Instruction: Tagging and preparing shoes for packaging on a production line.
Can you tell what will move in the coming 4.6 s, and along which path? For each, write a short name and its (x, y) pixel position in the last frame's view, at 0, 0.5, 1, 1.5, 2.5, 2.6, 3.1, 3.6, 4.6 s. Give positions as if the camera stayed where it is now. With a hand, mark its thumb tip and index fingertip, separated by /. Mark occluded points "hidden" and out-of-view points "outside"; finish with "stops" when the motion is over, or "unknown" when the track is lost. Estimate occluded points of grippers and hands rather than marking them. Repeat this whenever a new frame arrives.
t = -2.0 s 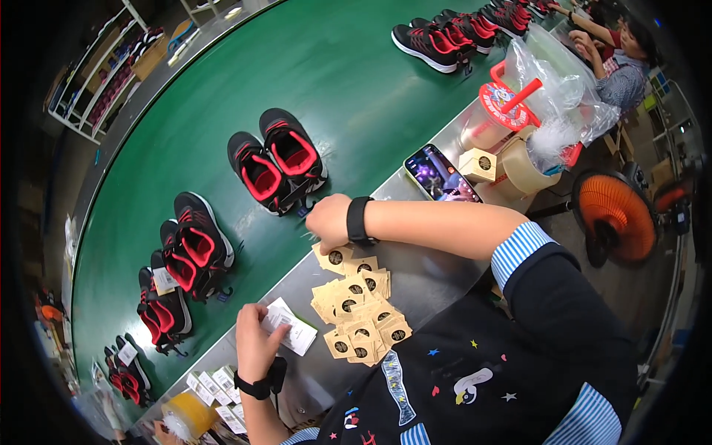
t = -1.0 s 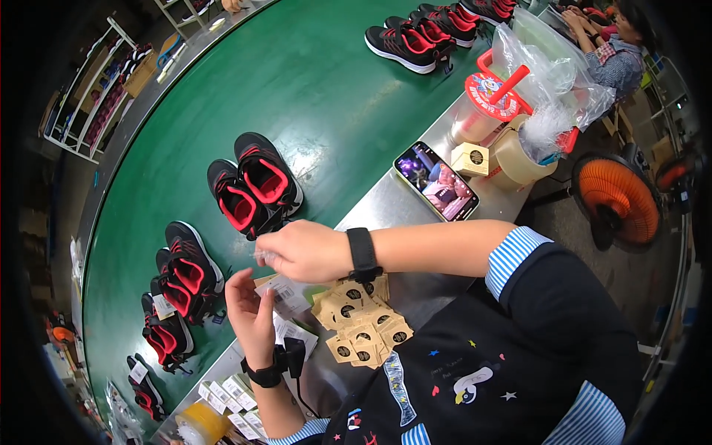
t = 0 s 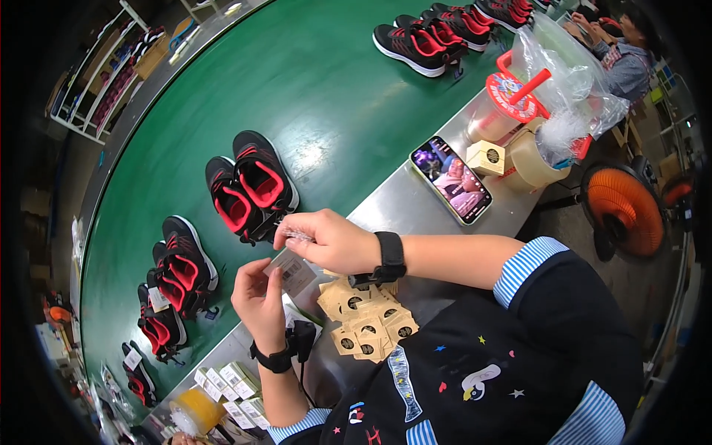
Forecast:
bundle of clear plastic tag fasteners: (297, 236) (292, 252) (282, 256) (284, 180) (223, 209) (221, 214) (212, 216) (201, 210) (199, 214)
white barcode hang tag: (291, 271) (287, 273) (287, 278) (298, 215) hidden hidden hidden hidden (216, 240)
pair of black and red sneakers: (251, 187) (251, 187) (251, 187) (228, 204) (228, 238) (227, 240) (220, 249) (214, 257) (202, 264)
left hand: (278, 270)/(268, 263) (281, 270)/(270, 265) (268, 264)/(267, 258) (256, 233)/(233, 215) (220, 217)/(217, 222) (218, 221)/(216, 221) (211, 228)/(208, 232) (208, 223)/(209, 218) (196, 237)/(196, 239)
right hand: (288, 242)/(280, 243) (287, 255)/(278, 246) (279, 253)/(264, 245) (269, 204)/(272, 202) (238, 216)/(237, 211) (235, 221)/(236, 216) (221, 219)/(221, 217) (211, 211)/(209, 210) (197, 230)/(197, 232)

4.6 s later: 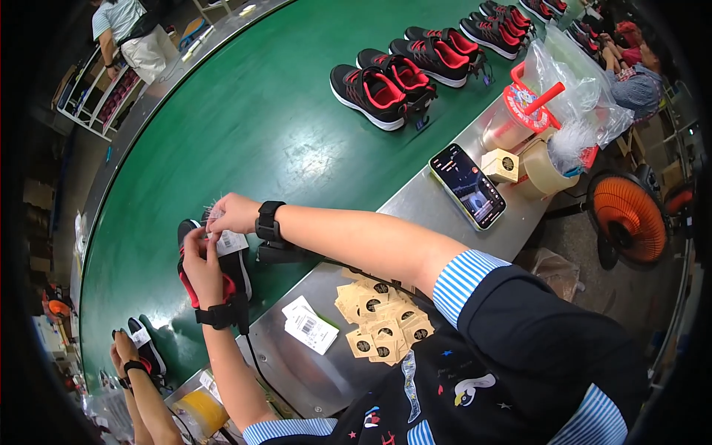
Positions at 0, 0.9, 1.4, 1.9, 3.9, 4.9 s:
bundle of clear plastic tag fasteners: (212, 214) (206, 245) (227, 147) hidden (326, 252) (306, 255)
white barcode hang tag: (229, 241) (215, 261) (213, 251) (183, 251) (160, 296) (160, 296)
white barcode hang tag: (309, 327) (309, 327) (309, 327) (309, 327) (305, 319) (306, 275)
pair of black and red sneakers: (217, 265) (203, 279) (196, 275) (170, 278) (157, 313) (157, 313)
pair of black and red sneakers: (435, 57) (435, 57) (435, 57) (399, 66) (280, 179) (280, 179)
left hand: (209, 238)/(209, 239) (204, 263)/(194, 253) (226, 293)/(202, 258) (225, 263)/(195, 238) (286, 318)/(281, 314) (289, 264)/(285, 261)
right hand: (211, 230)/(210, 232) (209, 254)/(211, 254) (228, 160)/(233, 147) (433, 74)/(438, 63) (344, 256)/(331, 250) (306, 254)/(288, 245)

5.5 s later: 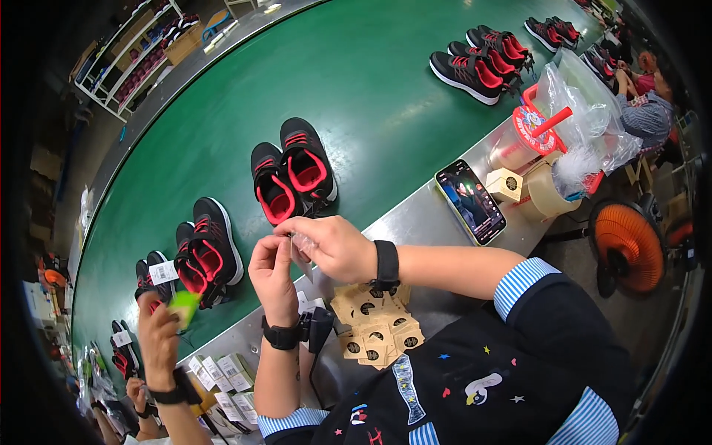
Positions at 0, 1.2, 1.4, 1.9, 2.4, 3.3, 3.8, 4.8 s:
bundle of clear plastic tag fasteners: (303, 241) (304, 160) (297, 160) (293, 167) (297, 166) (281, 176) (275, 185) (316, 202)
white barcode hang tag: (300, 260) hidden hidden (293, 171) (291, 175) (279, 193) (270, 203) (221, 237)
pair of black and red sneakers: (293, 172) (276, 200) (268, 202) (263, 209) (254, 212) (237, 225) (229, 232) (204, 252)
left hand: (283, 242)/(287, 240) (292, 167)/(286, 172) (287, 171)/(284, 173) (267, 163)/(267, 166) (283, 169)/(280, 171) (264, 184)/(264, 181) (258, 196)/(254, 194) (303, 338)/(275, 306)
right hand: (300, 238)/(285, 229) (306, 168)/(310, 168) (299, 170)/(303, 168) (294, 159)/(288, 158) (297, 156)/(291, 162) (277, 174)/(277, 173) (273, 188)/(272, 185) (309, 211)/(306, 216)

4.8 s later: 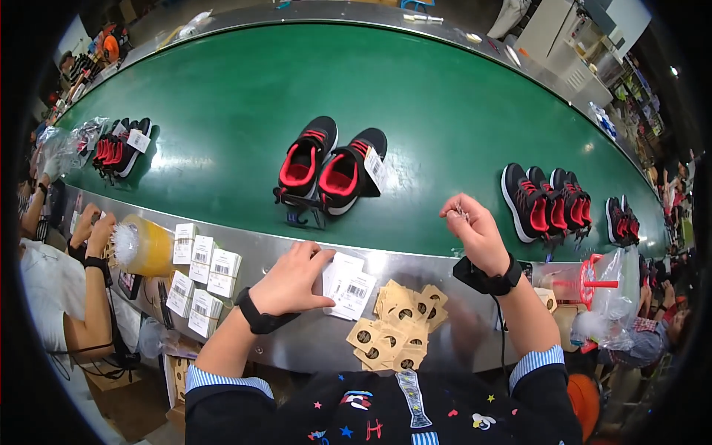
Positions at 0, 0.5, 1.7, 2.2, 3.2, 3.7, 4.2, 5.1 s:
bundle of clear plastic tag fasteners: (459, 214) (417, 295) (435, 273) (437, 271) (510, 294) (516, 324) (506, 314) (429, 190)
white barcode hang tag: (350, 291) (350, 285) (407, 274) (419, 269) (502, 310) hidden hidden hidden
pair of black and red sneakers: (531, 204) (531, 204) (531, 204) (531, 204) (482, 195) (165, 145) stops
pair of black and red sneakers: (568, 201) (568, 201) (568, 201) (568, 201) (568, 201) (524, 185) (505, 192) (388, 192)
left hand: (331, 298)/(333, 255) (341, 274)/(337, 263) (395, 265)/(394, 259) (404, 271)/(408, 264) (526, 221)/(529, 208) (545, 236)/(560, 206) (516, 228)/(513, 213) (420, 185)/(418, 172)
right hand: (449, 215)/(442, 215) (417, 300)/(417, 291) (430, 270)/(423, 242) (431, 268)/(430, 243) (503, 289)/(497, 289) (507, 321)/(499, 318) (499, 312)/(494, 307) (428, 191)/(429, 192)

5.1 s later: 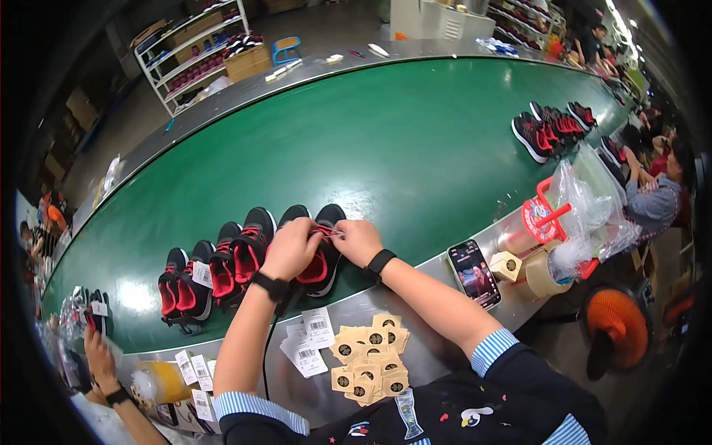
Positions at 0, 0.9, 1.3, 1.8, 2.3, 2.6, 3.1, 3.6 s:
bundle of clear plastic tag fasteners: (336, 233) (326, 235) hidden hidden hidden (298, 240) (297, 242) (263, 251)
white barcode hang tag: hidden hidden (318, 253) (316, 264) (307, 259) (298, 261) (284, 266) (269, 267)
pair of black and red sneakers: (313, 249) (289, 262) (270, 263) (271, 265) (275, 263) (276, 267) (257, 272) (253, 276)
left hand: (318, 237)/(312, 228) (313, 237)/(309, 238) (307, 225)/(304, 227) (313, 236)/(311, 234) (288, 239)/(289, 237) (275, 249)/(283, 242) (257, 248)/(260, 242) (256, 256)/(256, 247)
right hand: (335, 234)/(338, 234) (322, 236)/(325, 236) (328, 226)/(318, 217) (339, 224)/(331, 227) (310, 241)/(304, 240) (295, 249)/(297, 244) (293, 245)/(294, 248) (265, 255)/(265, 252)

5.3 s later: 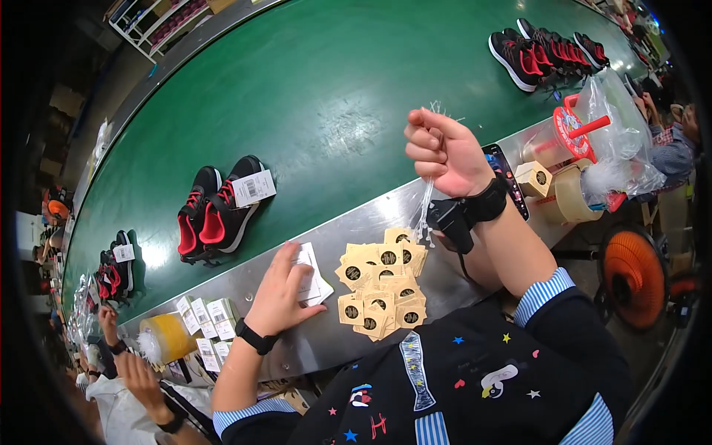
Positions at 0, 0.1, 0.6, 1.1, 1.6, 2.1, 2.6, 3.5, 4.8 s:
bundle of clear plastic tag fasteners: (428, 189) (426, 199) (416, 210) (387, 220) (402, 175) (410, 174) (432, 172) (417, 167) (401, 163)
left hand: (320, 306)/(310, 268) (317, 301)/(309, 266) (309, 301)/(323, 261) (319, 269)/(306, 227) (372, 220)/(351, 182) (361, 197)/(386, 205) (387, 221)/(388, 233) (405, 222)/(402, 205) (360, 181)/(375, 194)
right hand: (422, 112)/(412, 122) (428, 117)/(414, 130) (422, 147)/(402, 165) (402, 115)/(356, 156) (452, 120)/(369, 136) (476, 103)/(432, 99) (499, 96)/(476, 96) (429, 111)/(433, 120) (426, 118)/(427, 120)

